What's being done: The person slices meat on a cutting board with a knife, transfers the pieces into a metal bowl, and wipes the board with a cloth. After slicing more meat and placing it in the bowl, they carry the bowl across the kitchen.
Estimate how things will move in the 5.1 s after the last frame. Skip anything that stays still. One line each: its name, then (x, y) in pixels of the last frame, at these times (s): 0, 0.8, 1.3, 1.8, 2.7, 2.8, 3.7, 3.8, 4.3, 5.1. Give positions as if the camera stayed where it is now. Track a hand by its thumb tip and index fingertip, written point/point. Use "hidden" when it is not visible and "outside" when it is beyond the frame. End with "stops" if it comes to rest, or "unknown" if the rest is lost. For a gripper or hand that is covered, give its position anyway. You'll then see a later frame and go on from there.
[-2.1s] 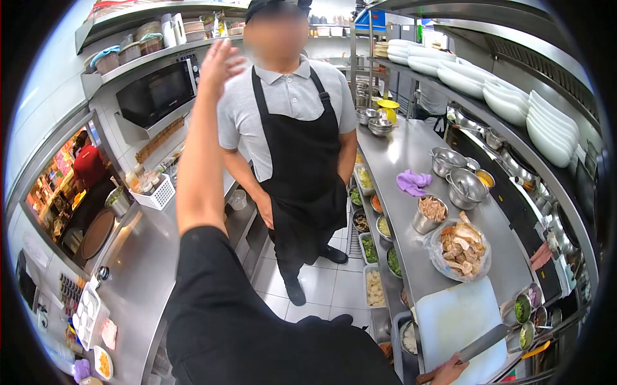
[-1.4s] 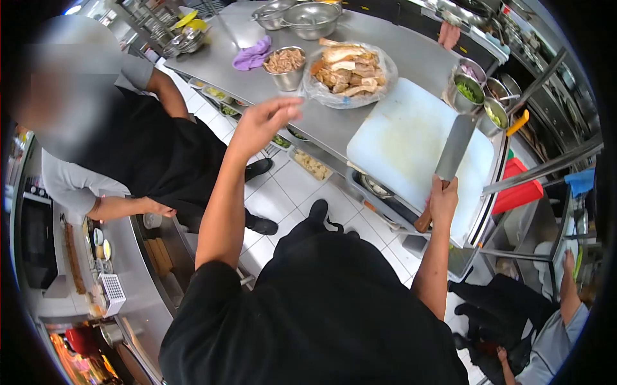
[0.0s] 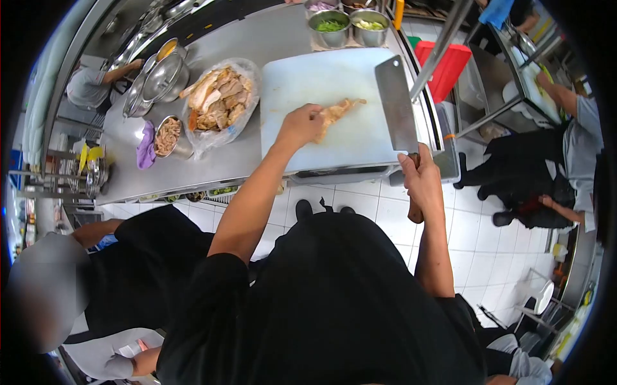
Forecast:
steel cleaver with wooden handle: (399, 116) (404, 132) (407, 141) (393, 118) (361, 110) (353, 105) (345, 99) (356, 113) (344, 106) (342, 105)
long piece of meat: (335, 115) (284, 119) stops
squarish piece of meat: hidden (354, 117) (353, 124) (360, 122) (360, 128) (360, 129) (358, 127) (356, 128) (353, 126) (348, 126)
left hand: (323, 118)/(318, 110) (347, 118)/(347, 104) (352, 127)/(354, 117) (342, 134)/(348, 124) (352, 127)/(354, 125) (354, 130)/(356, 127) (350, 130)/(351, 126) (348, 128)/(348, 125) (345, 133)/(345, 126) (343, 135)/(345, 130)
right hand: (402, 157)/(410, 152) (412, 169)/(422, 163) (417, 181)/(423, 177) (413, 163)/(419, 153) (383, 146)/(396, 140) (375, 144)/(387, 139) (367, 131)/(381, 125) (373, 148)/(386, 141) (362, 145)/(375, 140) (360, 140)/(374, 136)

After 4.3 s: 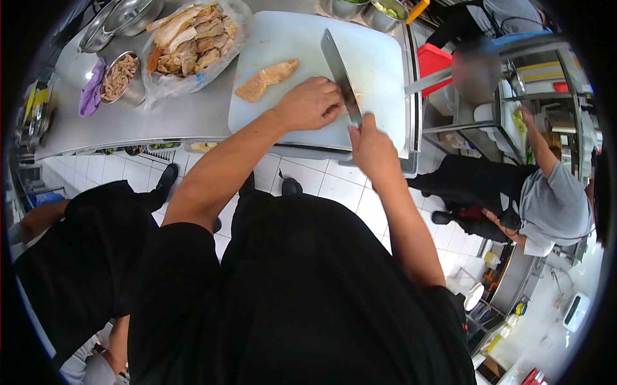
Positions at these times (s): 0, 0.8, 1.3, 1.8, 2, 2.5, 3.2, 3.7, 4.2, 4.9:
steel cleaver with wooden handle: (343, 83) (346, 83) (340, 86) (367, 109) (366, 126) (395, 130) (151, 84) (372, 86) (376, 104) (383, 120)
long piece of meat: (266, 80) (266, 80) (266, 80) (266, 80) (266, 80) (266, 80) (266, 80) (266, 80) (292, 78) (328, 97)
squarish piece of meat: (345, 106) (340, 105) (354, 101) (371, 97) (363, 91) (351, 96) hidden hidden hidden hidden
left hand: (333, 111)/(336, 104) (331, 113)/(335, 108) (328, 112)/(332, 108) (360, 123)/(370, 109) (365, 113)/(361, 104) (358, 94)/(341, 67) (106, 38)/(108, 27) (138, 44)/(116, 34) (280, 90)/(283, 68) (305, 103)/(302, 86)
right hand: (352, 129)/(366, 128) (354, 125)/(369, 124) (343, 133)/(357, 131) (380, 139)/(386, 119) (377, 149)/(380, 134) (397, 167)/(406, 151) (194, 133)/(197, 83) (377, 137)/(393, 115) (380, 150)/(392, 134) (390, 159)/(395, 150)

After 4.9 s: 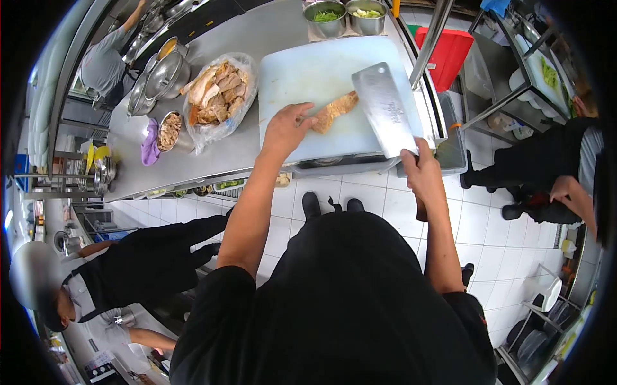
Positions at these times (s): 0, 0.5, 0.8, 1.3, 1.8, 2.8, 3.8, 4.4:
steel cleaver with wooden handle: (388, 116) (344, 101) (358, 127) (342, 117) (350, 139) (338, 89) (412, 107) (401, 120)
long piece of meat: (334, 111) (327, 122) (328, 124) (326, 123) (327, 124) (325, 116) (334, 88) (334, 98)
left hand: (315, 122)/(310, 108) (319, 128)/(314, 127) (319, 127)/(314, 126) (320, 130)/(317, 128) (317, 132)/(315, 130) (309, 135)/(305, 124) (325, 110)/(316, 102) (352, 145)/(349, 127)
right hand: (404, 151)/(411, 141) (360, 129)/(368, 102) (374, 159)/(382, 130) (355, 146)/(367, 118) (364, 172)/(373, 142) (363, 127)/(367, 100) (424, 146)/(433, 126) (414, 161)/(428, 132)

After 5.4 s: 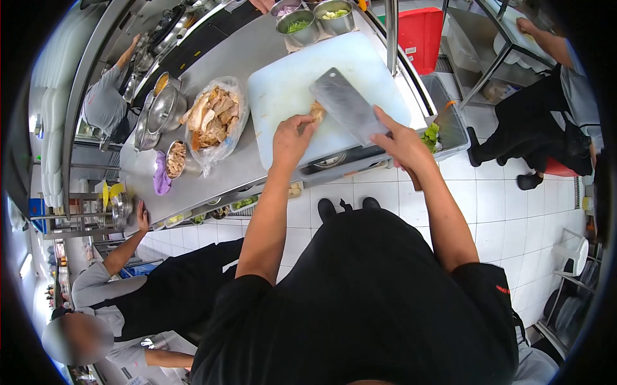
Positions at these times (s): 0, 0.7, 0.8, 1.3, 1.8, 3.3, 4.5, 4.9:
steel cleaver with wooden handle: (351, 109) (356, 131) (352, 129) (310, 101) (350, 98) (304, 109) (295, 110) (293, 107)
long piece of meat: (317, 111) (320, 97) (320, 96) (322, 92) (319, 102) (325, 80) stops
small slice of meat: hidden hidden hidden (312, 113) (302, 81) stops
right hand: (375, 138)/(378, 108) (377, 161)/(381, 131) (375, 158)/(380, 130) (336, 133)/(335, 100) (381, 140)/(377, 99) (340, 122)/(348, 118) (330, 130)/(339, 123) (326, 127)/(336, 121)

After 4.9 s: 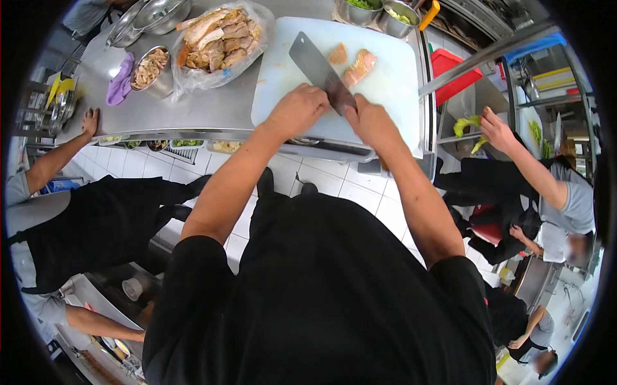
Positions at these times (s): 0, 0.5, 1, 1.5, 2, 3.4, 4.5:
steel cleaver with wooden handle: (323, 75) (414, 84) (348, 94) (351, 91) (330, 79) (331, 67) (325, 63)
small slice of meat: (337, 55) (323, 51) (304, 46) (329, 102) (331, 103) (335, 96) (325, 92)
left hand: (322, 107)/(323, 106) (344, 52)/(339, 49) (308, 57)/(302, 59) (311, 105)/(320, 90) (325, 105)/(327, 99) (332, 97)/(333, 94) (317, 91)/(318, 89)
right hand: (348, 114)/(356, 113) (418, 129)/(421, 134) (366, 129)/(376, 132) (374, 134)/(382, 125) (353, 126)/(366, 120) (348, 110)/(361, 107) (344, 101)/(357, 92)

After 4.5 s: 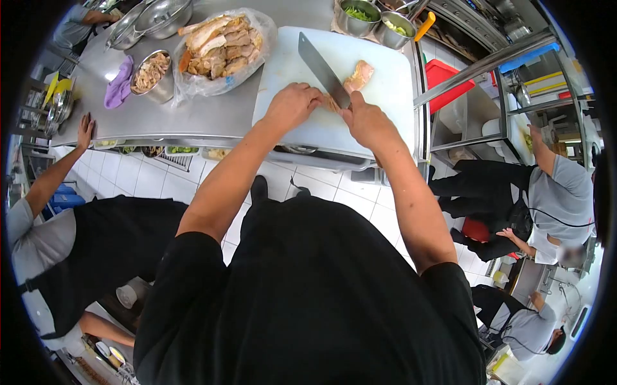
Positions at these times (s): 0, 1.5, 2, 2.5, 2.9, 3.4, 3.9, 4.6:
steel cleaver with wooden handle: (326, 74) (319, 76) (391, 126) (359, 129) (341, 115) (352, 109) (350, 73) (338, 80)
long piece of meat: (358, 77) (358, 77) (358, 77) (353, 53) (325, 47) (322, 101) (316, 112) (312, 115)
small slice of meat: (329, 103) (332, 88) (338, 90) (336, 76) stops
left hand: (317, 101)/(318, 99) (317, 101)/(317, 98) (343, 107)/(349, 81) (337, 63)/(346, 50) (308, 56)/(317, 47) (307, 98)/(322, 88) (306, 106)/(317, 97) (311, 110)/(326, 102)
right hand: (344, 111)/(356, 103) (330, 117)/(345, 98) (391, 161)/(406, 153) (350, 174)/(373, 163) (342, 162)/(359, 156) (345, 153)/(360, 151) (349, 113)/(366, 113) (333, 120)/(351, 118)

